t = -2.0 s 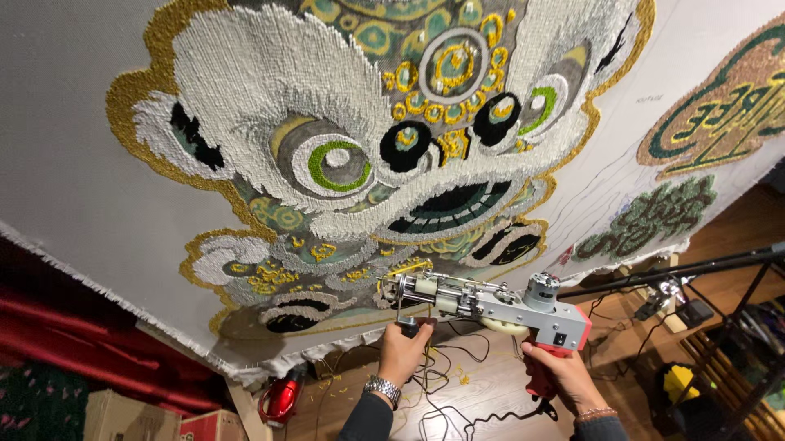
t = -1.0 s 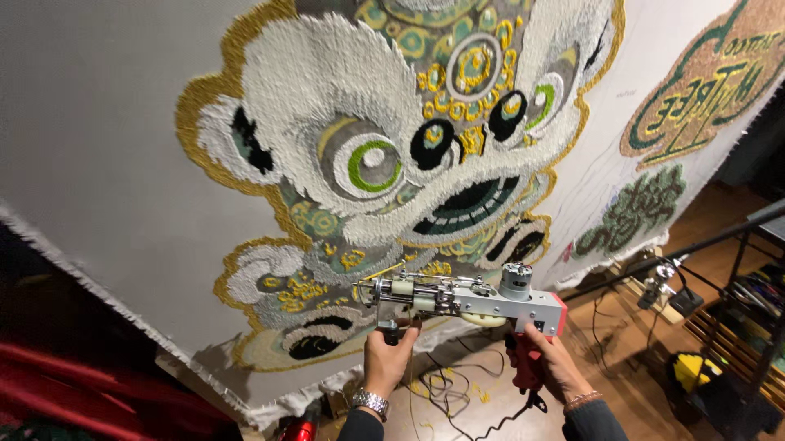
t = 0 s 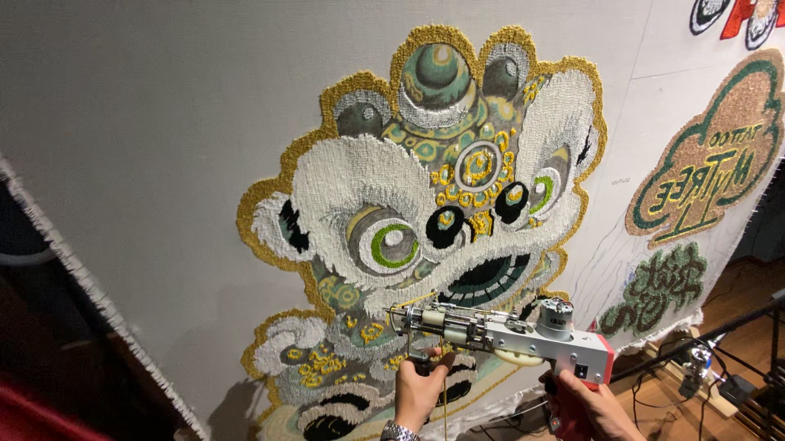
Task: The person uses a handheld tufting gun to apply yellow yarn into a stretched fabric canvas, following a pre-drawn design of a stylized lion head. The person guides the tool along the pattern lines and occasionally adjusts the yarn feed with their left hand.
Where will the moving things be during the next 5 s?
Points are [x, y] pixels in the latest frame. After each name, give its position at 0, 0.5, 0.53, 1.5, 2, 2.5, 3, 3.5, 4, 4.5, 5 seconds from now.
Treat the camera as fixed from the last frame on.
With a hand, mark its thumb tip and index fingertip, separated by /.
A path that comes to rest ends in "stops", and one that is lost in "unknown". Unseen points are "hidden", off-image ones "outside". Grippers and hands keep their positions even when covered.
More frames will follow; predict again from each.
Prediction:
silver and red tufting gun: [515, 339] [517, 310] [519, 306] [566, 261] [590, 278] [574, 277] [573, 269] [570, 264] [555, 225] [549, 218] [550, 219]
left hand: [443, 364]/[436, 354] [450, 335]/[448, 331] [451, 333]/[448, 329] [488, 283]/[482, 293] [514, 291]/[502, 303] [495, 295]/[481, 298] [490, 294]/[488, 295] [486, 294]/[485, 298] [475, 249]/[472, 252] stops
right hand: [565, 372]/[555, 370] [560, 341]/[551, 339] [562, 337]/[553, 335] [605, 291]/[592, 307] [635, 315]/[612, 335] [617, 311]/[595, 334] [621, 307]/[598, 329] [620, 299]/[606, 307] [589, 252]/[577, 272] [579, 244]/[574, 263] [582, 246]/[572, 266]

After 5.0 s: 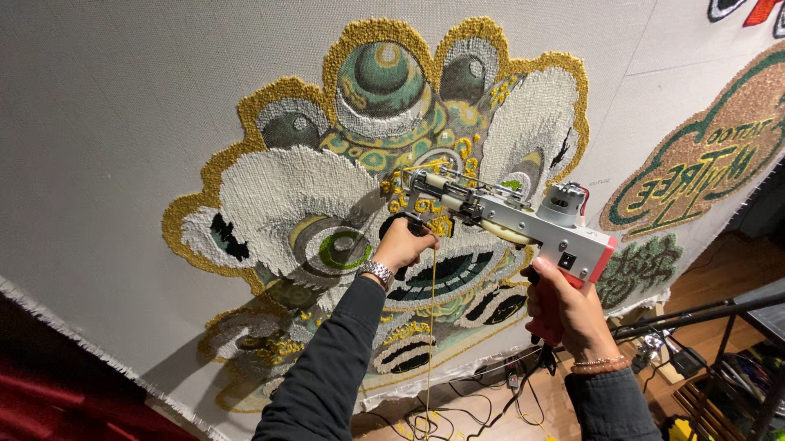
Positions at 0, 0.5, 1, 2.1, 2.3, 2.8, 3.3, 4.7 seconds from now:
silver and red tufting gun: [518, 219] [512, 216] [493, 210] [479, 205] [479, 205] [484, 205] [485, 202] [527, 223]
left hand: [436, 237]/[432, 240] [430, 236]/[426, 240] [423, 216]/[412, 227] [395, 205]/[388, 214] [396, 202]/[387, 211] [398, 202]/[380, 202] [397, 200]/[378, 203] [446, 223]/[444, 229]
right hand: [540, 261]/[529, 276] [532, 254]/[525, 269] [501, 248]/[507, 262] [475, 249]/[477, 257] [475, 246]/[477, 254] [480, 246]/[475, 257] [482, 246]/[472, 259] [546, 276]/[519, 277]

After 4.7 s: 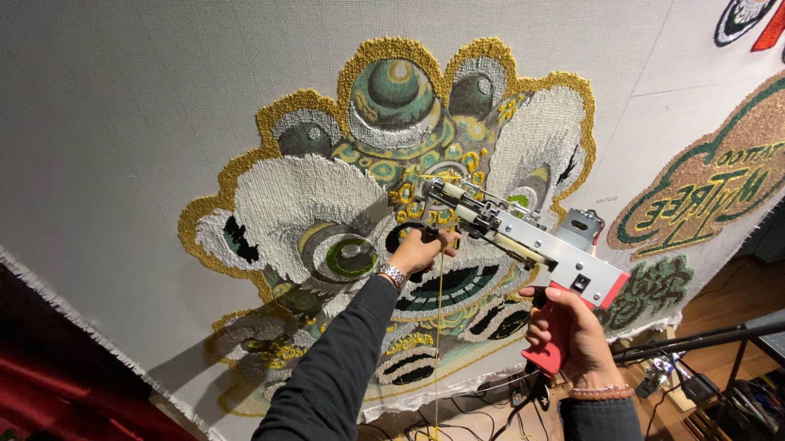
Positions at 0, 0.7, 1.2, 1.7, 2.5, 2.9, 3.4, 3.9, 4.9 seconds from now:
silver and red tufting gun: [534, 239] [519, 233] [488, 217] [491, 222] [497, 222] [504, 223] [510, 225] [510, 225] [567, 245]
left hand: [452, 235]/[450, 242] [435, 235]/[437, 246] [429, 219]/[428, 223] [414, 215]/[407, 226] [416, 212]/[404, 220] [416, 213]/[403, 223] [416, 209]/[403, 215] [416, 211]/[400, 217] [475, 241]/[484, 244]
right hand: [552, 292]/[523, 293] [534, 278]/[509, 283] [491, 262]/[494, 273] [491, 259]/[480, 272] [502, 262]/[485, 274] [508, 262]/[486, 275] [517, 257]/[491, 271] [519, 256]/[495, 271] [578, 320]/[550, 299]

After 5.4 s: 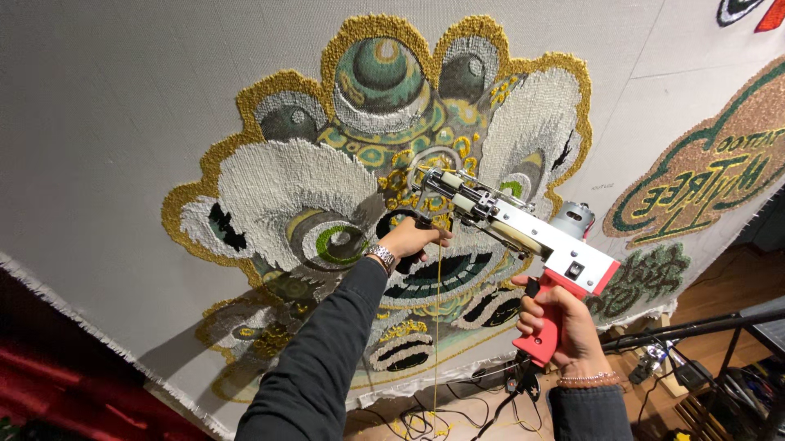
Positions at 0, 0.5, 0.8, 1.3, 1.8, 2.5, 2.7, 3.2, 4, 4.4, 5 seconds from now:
silver and red tufting gun: [530, 230] [524, 224] [520, 222] [494, 210] [486, 215] [488, 208] [485, 209] [483, 209] [485, 204] [538, 196] [560, 223]
left hand: [440, 233]/[448, 237] [438, 231]/[442, 237] [437, 228]/[439, 235] [422, 208]/[413, 217] [407, 201]/[393, 210] [415, 196]/[400, 211] [417, 194]/[402, 207] [419, 192]/[408, 204] [430, 192]/[423, 190] [461, 211]/[469, 210] [468, 231]/[472, 229]
right hand: [541, 295]/[516, 280] [535, 289]/[510, 276] [532, 287]/[507, 273] [491, 265]/[476, 256] [475, 268]/[467, 265] [486, 267]/[483, 266] [488, 269]/[484, 268] [493, 266]/[500, 242] [509, 258]/[521, 248] [565, 264]/[554, 233] [584, 289]/[559, 261]

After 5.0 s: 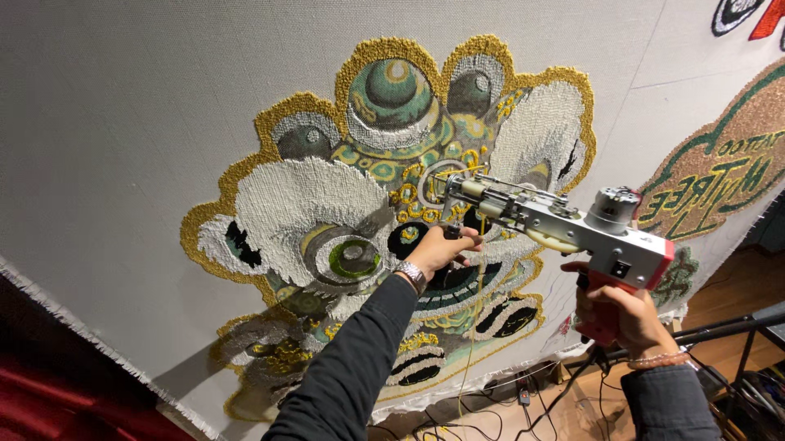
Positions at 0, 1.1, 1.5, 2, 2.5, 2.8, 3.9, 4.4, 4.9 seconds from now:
silver and red tufting gun: [567, 228] [549, 232] [542, 226] [507, 215] [509, 218] [513, 211] [505, 215] [506, 213] [515, 216]
left hand: [475, 240]/[479, 238] [465, 245]/[460, 248] [459, 238]/[460, 242] [438, 219]/[432, 223] [432, 225]/[423, 229] [431, 216]/[412, 211] [426, 207]/[418, 214] [430, 206]/[423, 211] [447, 208]/[439, 215]
right hand: [595, 293]/[568, 266] [571, 295]/[543, 274] [566, 287]/[542, 274] [516, 270]/[509, 272] [510, 272]/[493, 266] [508, 264]/[494, 261] [505, 267]/[498, 268] [510, 269]/[509, 271] [519, 273]/[513, 263]

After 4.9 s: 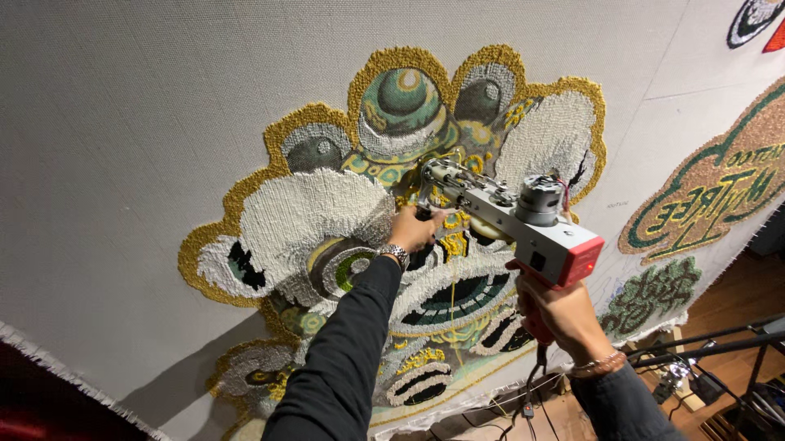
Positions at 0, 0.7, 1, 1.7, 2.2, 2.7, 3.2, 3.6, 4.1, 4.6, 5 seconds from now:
silver and red tufting gun: [515, 222] [569, 242] [578, 248] [522, 255] [549, 272] [557, 256] [554, 238] [549, 234] [522, 215] [508, 225] [510, 224]
left hand: [445, 214]/[437, 220] [485, 236]/[478, 226] [489, 243]/[494, 241] [441, 272]/[449, 268] [463, 284]/[468, 283] [467, 266]/[471, 269] [464, 244]/[471, 245] [463, 241]/[467, 243] [447, 223]/[441, 226] [425, 216]/[408, 227] [425, 214]/[407, 222]
right hand: [522, 280]/[515, 270] [589, 307]/[565, 294] [594, 313]/[566, 297] [549, 288]/[549, 294] [580, 304]/[578, 309] [585, 296]/[573, 306] [578, 275]/[571, 286] [572, 272]/[562, 286] [535, 256]/[527, 267] [508, 272]/[495, 278] [508, 270]/[495, 274]

